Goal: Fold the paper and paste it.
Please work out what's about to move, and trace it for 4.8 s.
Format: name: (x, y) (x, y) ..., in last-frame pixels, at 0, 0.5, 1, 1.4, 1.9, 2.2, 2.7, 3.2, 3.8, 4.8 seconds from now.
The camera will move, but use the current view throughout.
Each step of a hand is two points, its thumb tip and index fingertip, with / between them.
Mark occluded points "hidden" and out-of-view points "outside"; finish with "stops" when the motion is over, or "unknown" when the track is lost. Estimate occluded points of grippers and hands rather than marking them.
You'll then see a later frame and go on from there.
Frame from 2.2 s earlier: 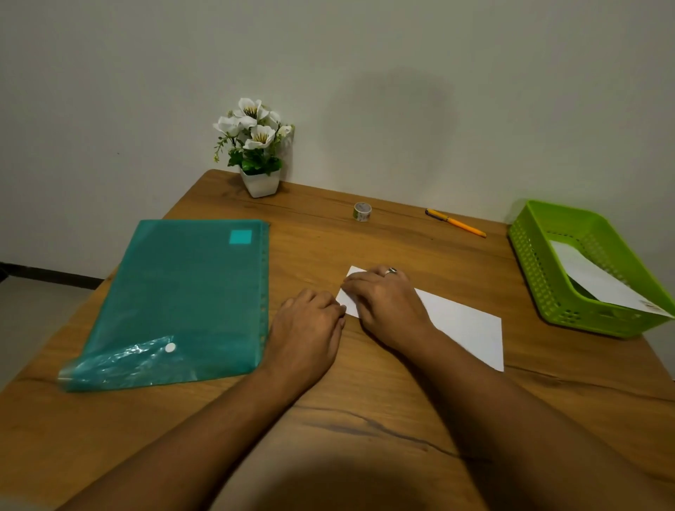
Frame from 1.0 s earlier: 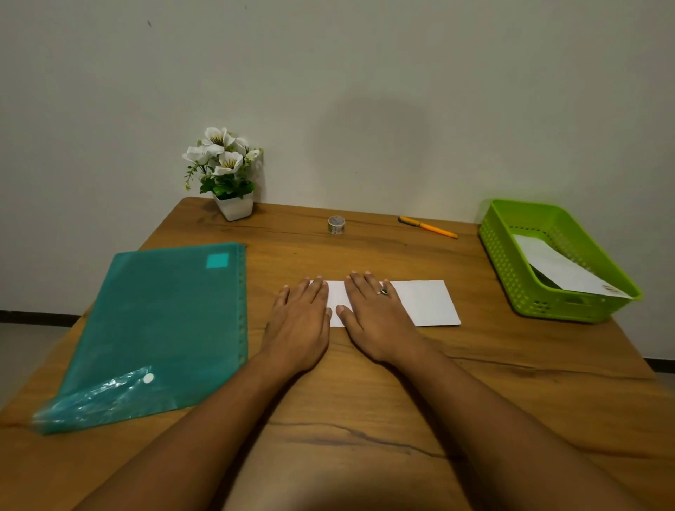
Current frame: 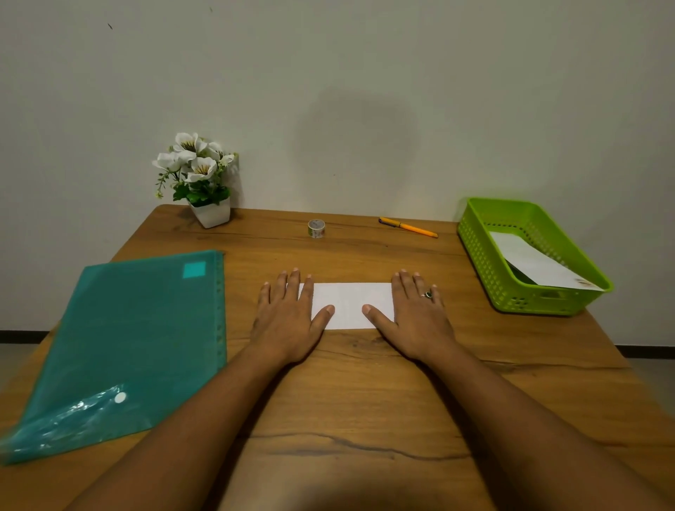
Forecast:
small patterned tape roll: (316, 229) (316, 229) (316, 229) (319, 229) (344, 298) (347, 301) (347, 302) (350, 303) (339, 298) (320, 222)
left hand: (331, 303)/(310, 271) (333, 304)/(319, 271) (319, 242)/(313, 223) (319, 227)/(319, 229) (340, 300)/(340, 302) (347, 302)/(344, 306) (345, 304)/(345, 305) (339, 312)/(347, 304) (338, 301)/(336, 299) (320, 220)/(318, 220)
right hand: (367, 303)/(396, 271) (359, 304)/(381, 270) (371, 297)/(394, 267) (372, 297)/(394, 267) (373, 302)/(388, 276) (360, 303)/(360, 293) (361, 304)/(357, 303) (365, 302)/(362, 303) stops

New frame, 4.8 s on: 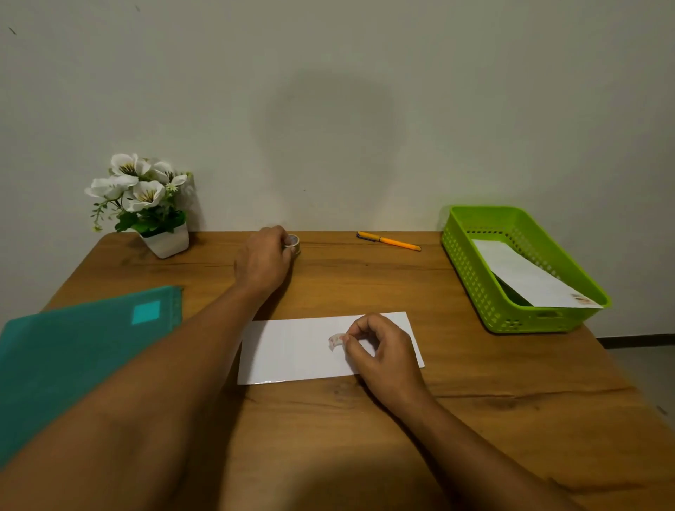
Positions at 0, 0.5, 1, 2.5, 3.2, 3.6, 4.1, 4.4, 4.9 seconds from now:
piece of patterned tape: (337, 341) (339, 341) (397, 321) (388, 323) (393, 323) (389, 324) stops
left hand: (291, 242)/(288, 242) (334, 296)/(337, 284) (335, 341)/(340, 318) (370, 341)/(380, 317) (370, 343)/(380, 319) (371, 343)/(365, 309) stops
right hand: (349, 339)/(348, 338) (349, 341)/(352, 342) (405, 319)/(403, 324) (391, 320)/(395, 326) (401, 328)/(394, 321) (385, 337)/(384, 326) (390, 349)/(381, 331) (384, 339)/(396, 326) (389, 337)/(396, 319)

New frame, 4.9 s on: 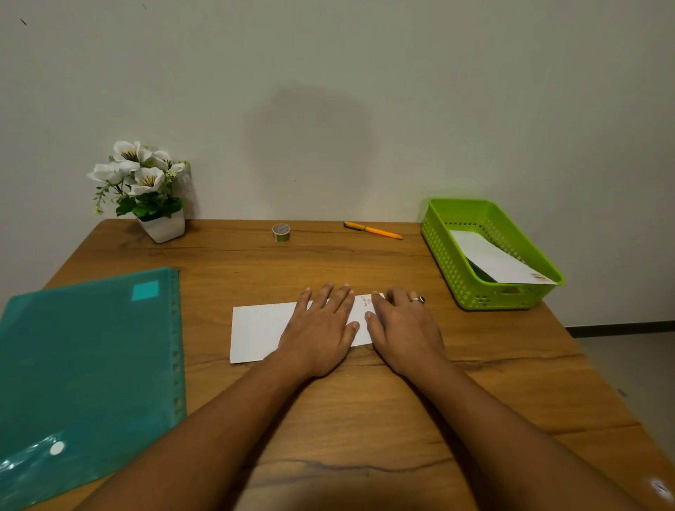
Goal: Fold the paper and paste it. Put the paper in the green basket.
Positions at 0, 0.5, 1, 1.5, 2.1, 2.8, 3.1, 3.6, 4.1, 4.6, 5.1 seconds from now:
folded white paper: (314, 326) (314, 325) (315, 326) (314, 326) (315, 326) (318, 327) (312, 328) (319, 335) (311, 301) (312, 290) (321, 269)
piece of patterned tape: (367, 301) (367, 301) (367, 301) (367, 301) (367, 301) (370, 303) (370, 304) (374, 309) (382, 286) (382, 279) (394, 263)
left hand: (356, 318)/(352, 286) (356, 317)/(351, 286) (356, 319)/(351, 286) (356, 318)/(351, 286) (356, 318)/(350, 286) (301, 331)/(289, 297) (258, 343)/(247, 307) (258, 338)/(254, 308) (236, 283)/(232, 274) (233, 296)/(234, 296) (232, 267)/(234, 264)
right hand: (372, 312)/(379, 298) (363, 312)/(361, 297) (367, 315)/(376, 300) (367, 314)/(369, 296) (366, 316)/(378, 305) (363, 320)/(379, 309) (355, 325)/(378, 304) (362, 337)/(387, 291) (388, 285)/(389, 283) (387, 290)/(385, 289) (400, 286)/(396, 293)

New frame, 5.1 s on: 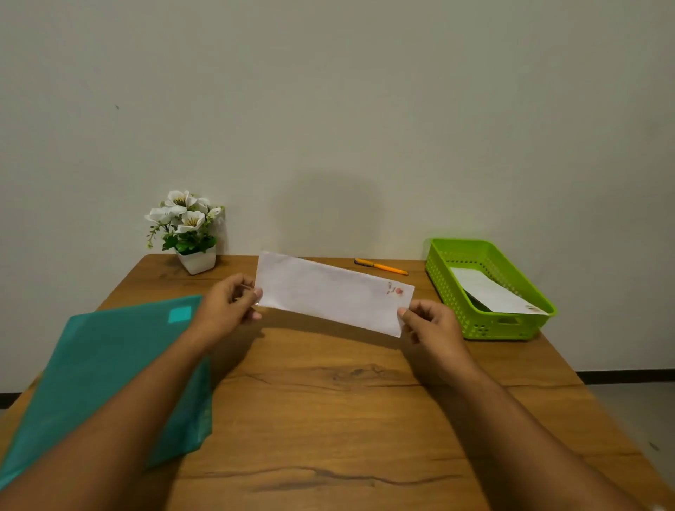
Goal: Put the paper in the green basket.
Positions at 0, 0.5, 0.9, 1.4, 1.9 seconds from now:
folded white paper: (333, 294) (444, 260) (515, 286) (501, 289) (493, 290)
piece of patterned tape: (395, 290) (502, 283) (552, 306) (535, 304) (529, 306)
left hand: (257, 292)/(259, 289) (365, 231)/(356, 214) (484, 319)/(492, 295) (483, 341)/(492, 309) (320, 311)/(320, 282)
right hand: (402, 311)/(398, 317) (495, 307)/(502, 308) (532, 318)/(533, 319) (520, 308)/(515, 325) (393, 309)/(406, 331)

